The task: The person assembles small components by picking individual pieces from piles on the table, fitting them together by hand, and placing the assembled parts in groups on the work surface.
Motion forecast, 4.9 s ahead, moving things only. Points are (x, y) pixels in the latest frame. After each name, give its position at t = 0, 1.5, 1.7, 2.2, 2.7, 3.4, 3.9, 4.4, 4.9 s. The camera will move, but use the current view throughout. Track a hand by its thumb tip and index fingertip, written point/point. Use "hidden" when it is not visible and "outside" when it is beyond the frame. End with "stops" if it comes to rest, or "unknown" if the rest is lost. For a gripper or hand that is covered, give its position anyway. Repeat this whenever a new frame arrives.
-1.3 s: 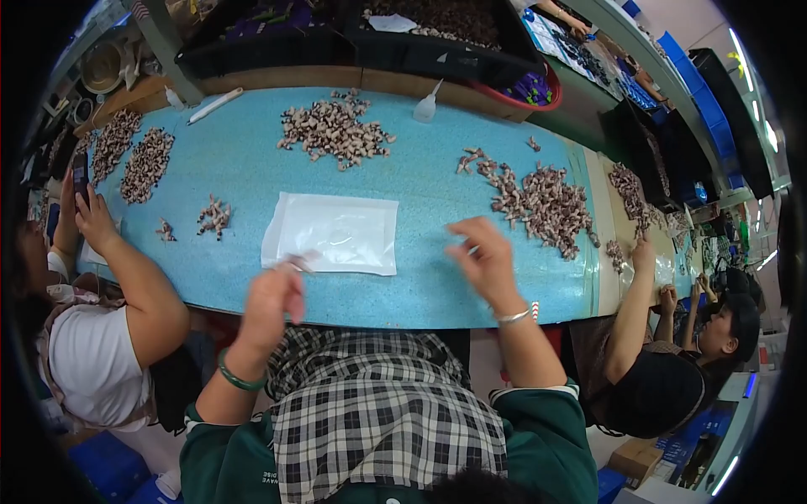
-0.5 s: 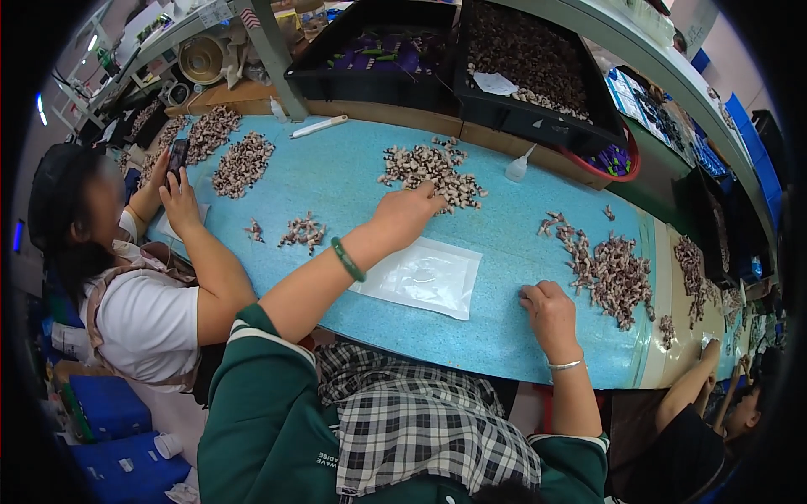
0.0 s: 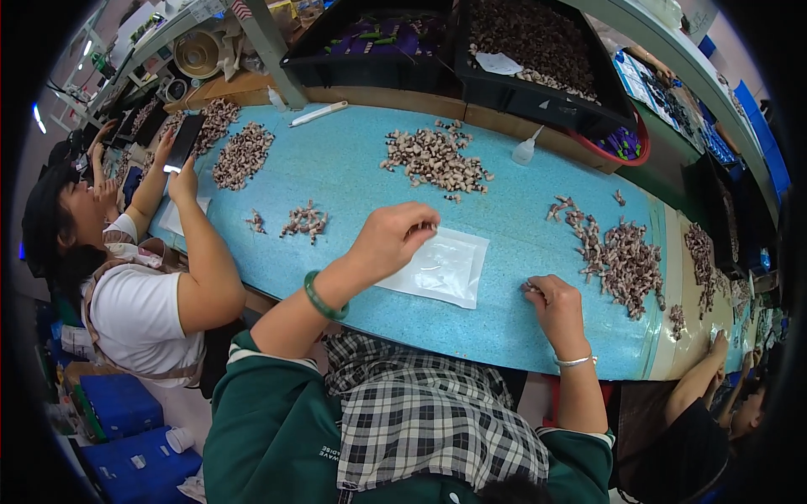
small purple figurine part: (528, 289) (440, 325) (443, 329) (440, 342) (452, 350) (450, 373) (450, 372) (448, 373) (434, 352)
small beige figurine limb: (431, 227) (419, 322) (422, 327) (426, 341) (436, 344) (440, 368) (442, 368) (440, 374) (419, 345)
left hand: (426, 231)/(432, 225) (414, 325)/(422, 320) (417, 331)/(425, 326) (421, 338)/(425, 336) (436, 351)/(427, 353) (441, 377)/(423, 376) (440, 378)/(425, 375) (436, 382)/(420, 377) (420, 359)/(408, 365)
right hand: (529, 294)/(530, 284) (437, 333)/(438, 322) (441, 338)/(441, 327) (440, 348)/(442, 341) (449, 356)/(450, 349) (446, 379)/(452, 374) (447, 378)/(452, 374) (441, 382)/(448, 372) (430, 360)/(432, 356)

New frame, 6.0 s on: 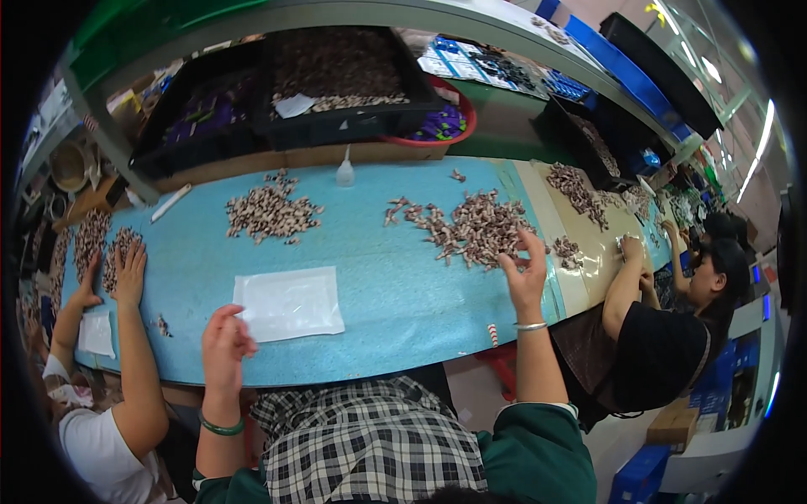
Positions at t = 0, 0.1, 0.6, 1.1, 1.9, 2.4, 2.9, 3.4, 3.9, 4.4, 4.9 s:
large handful of purple figurine parts: (483, 228) (483, 228) (485, 231) (485, 221) (514, 191) (230, 185) (152, 265) (144, 265) (150, 277) (134, 314) (145, 290)
left hand: (232, 318)/(240, 309) (300, 312)/(300, 286) (469, 251)/(469, 207) (476, 207)/(472, 202) (501, 177)/(505, 171) (215, 183)/(223, 166) (145, 266)/(148, 256) (132, 272)/(140, 261) (134, 278)/(139, 270) (163, 271)/(157, 264) (177, 275)/(175, 265)
right hand: (497, 257)/(514, 230) (509, 251)/(537, 218) (485, 272)/(500, 210) (472, 231)/(492, 203) (511, 195)/(516, 175) (242, 190)/(232, 162) (160, 263)/(152, 248) (153, 258)/(153, 238) (155, 245)/(160, 243) (221, 242)/(225, 226) (500, 296)/(505, 280)

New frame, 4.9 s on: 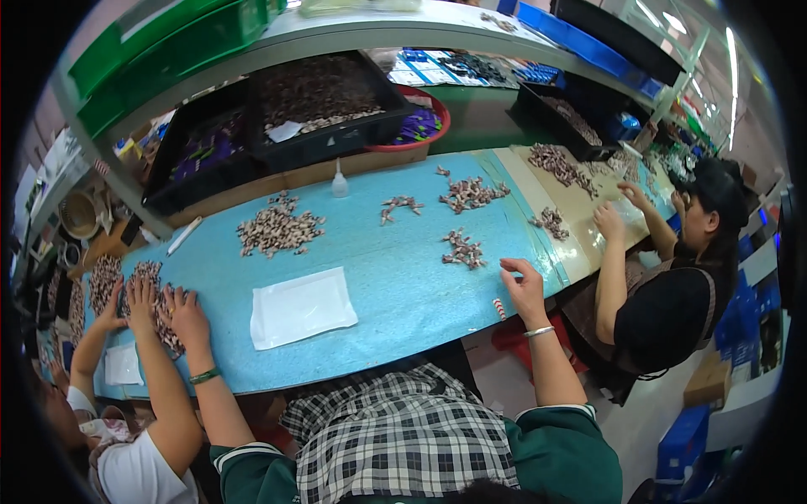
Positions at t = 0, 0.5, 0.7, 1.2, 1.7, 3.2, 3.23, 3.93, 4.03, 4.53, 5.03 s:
large handful of purple figurine parts: (165, 320) (181, 285) stops
small heap of purple figurine parts: (472, 194) (463, 198) (453, 204) (457, 247) (446, 251) (439, 246) stops
small cluster of purple figurine parts: (400, 205) (400, 205) (402, 204) (433, 206) (391, 220) hidden hidden hidden hidden hidden hidden
small purple figurine part: hidden hidden hidden hidden hidden (404, 302) (403, 303) (394, 298) (398, 298) (346, 304) (323, 304)
small beige figurine limb: hidden hidden hidden hidden hidden (263, 244) (263, 244) (281, 323) (290, 329) (277, 349) (271, 364)
left hand: (194, 304)/(191, 295) (309, 266)/(310, 244) (395, 221)/(394, 194) (438, 220)/(440, 210) (395, 209)/(389, 195) (263, 259)/(267, 255) (262, 260)/(265, 256) (282, 326)/(284, 320) (288, 332)/(290, 327) (277, 354)/(278, 349) (270, 369)/(269, 363)
right hand: (498, 274)/(500, 258) (473, 175)/(483, 161) (443, 192)/(443, 177) (463, 240)/(467, 215) (444, 306)/(461, 243) (418, 303)/(410, 288) (419, 304)/(410, 289) (404, 305)/(399, 299) (405, 302)/(400, 296) (350, 308)/(345, 304) (328, 307)/(325, 303)

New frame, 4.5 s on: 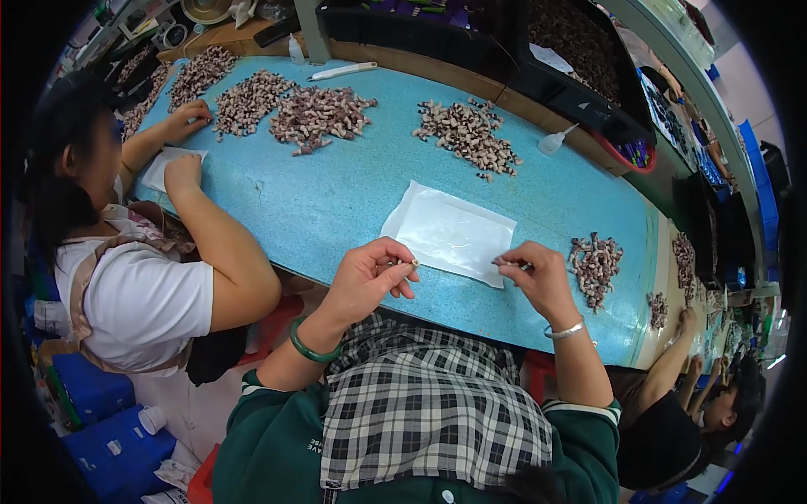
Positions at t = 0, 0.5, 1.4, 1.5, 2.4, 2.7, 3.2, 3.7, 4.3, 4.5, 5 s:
small purple figurine part: (502, 262) (470, 241) (472, 301) (473, 303) (475, 320) (487, 329) (484, 356) (483, 360) (476, 361) (468, 361) (469, 360)
small beige figurine limb: (410, 263) (393, 274) (451, 298) (452, 299) (458, 317) (465, 322) (467, 349) (465, 355) (458, 350) stops
left hand: (406, 269)/(411, 263) (387, 278)/(391, 272) (445, 299)/(451, 295) (445, 300)/(451, 296) (457, 318)/(458, 317) (469, 330)/(457, 327) (466, 360)/(445, 358) (465, 366)/(443, 364) (461, 362)/(435, 368) (459, 362)/(430, 371) (459, 353)/(432, 369)
right hand: (503, 268)/(501, 260) (477, 248)/(477, 243) (472, 306)/(471, 299) (472, 309)/(471, 300) (472, 326)/(474, 319) (479, 332)/(480, 324) (476, 361)/(485, 354) (473, 366)/(480, 360) (464, 365)/(468, 365) (457, 366)/(461, 368) (457, 363)/(460, 365)

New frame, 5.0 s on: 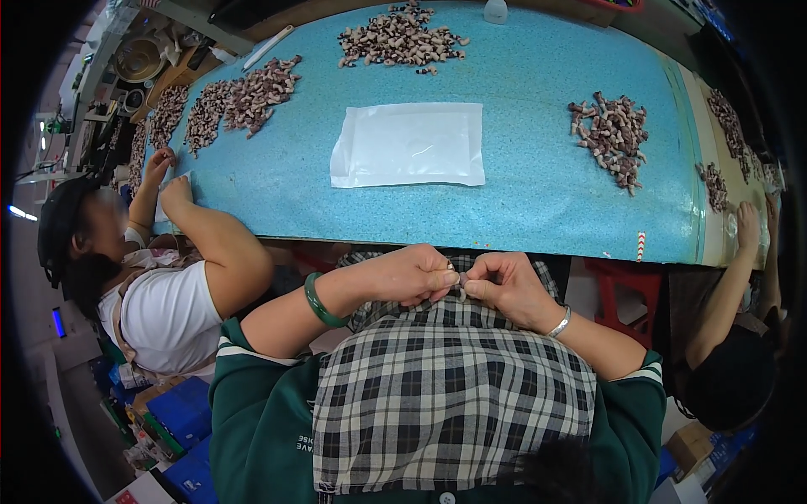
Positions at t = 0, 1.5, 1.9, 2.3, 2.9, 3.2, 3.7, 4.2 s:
small purple figurine part: (463, 282) (473, 291) (474, 290) (400, 213) (271, 166) stops
small beige figurine limb: (451, 268) (460, 290) (461, 287) (381, 216) hidden hidden hidden hidden
small purple figurine part: hidden hidden hidden hidden (583, 138) (531, 163) (537, 171) (532, 175)
small beige figurine limb: hidden hidden hidden hidden hidden (430, 59) (438, 75) (419, 172)
left hand: (459, 276)/(429, 300) (463, 303)/(449, 299) (467, 300)/(447, 297) (379, 218)/(388, 239) (324, 142)/(331, 137) (421, 80)/(428, 71) (426, 80)/(430, 71) (415, 173)/(417, 172)
right hand: (464, 288)/(468, 289) (475, 301)/(480, 295) (477, 298)/(481, 291) (517, 232)/(516, 192) (583, 154)/(585, 143) (542, 159)/(542, 157) (548, 174)/(550, 163) (534, 185)/(531, 169)

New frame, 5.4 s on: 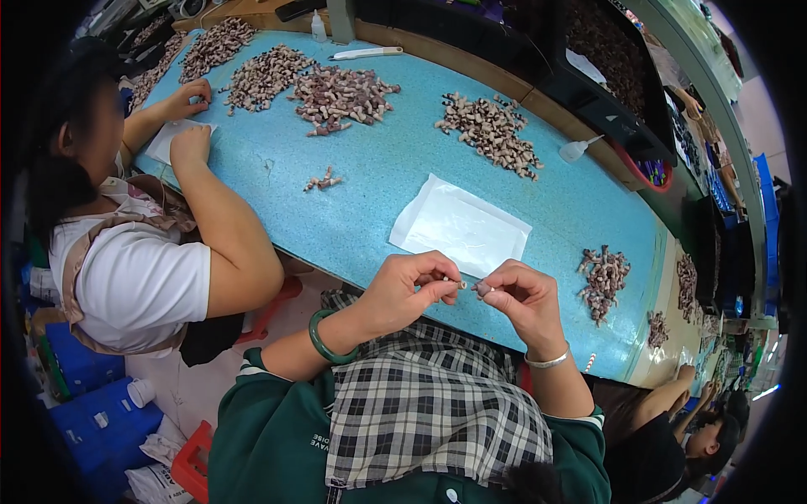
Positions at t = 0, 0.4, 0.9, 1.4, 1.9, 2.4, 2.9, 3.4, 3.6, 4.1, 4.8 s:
small purple figurine part: (483, 289) (482, 307) (477, 323) (477, 343) (475, 359) (473, 360) (473, 361) (473, 360) (472, 360) (491, 360) (488, 364)
small beige figurine limb: (458, 285) (462, 304) (464, 320) (466, 336) (463, 352) (464, 355) (464, 354) (464, 354) (465, 354) (483, 359) (485, 367)
left hand: (451, 286)/(456, 282) (457, 305)/(462, 302) (463, 322)/(463, 318) (469, 350)/(447, 350) (466, 365)/(444, 361) (465, 365)/(444, 361) (466, 366)/(446, 362) (466, 364)/(447, 361) (466, 365)/(448, 361) (481, 371)/(466, 359) (479, 377)/(464, 364)
right hand: (483, 297)/(481, 285) (480, 316)/(483, 306) (477, 329)/(483, 323) (475, 351)/(475, 345) (474, 367)/(481, 362) (474, 369)/(480, 366) (473, 369)/(480, 366) (473, 369)/(480, 366) (473, 369)/(480, 366) (485, 367)/(486, 357) (483, 368)/(480, 358)

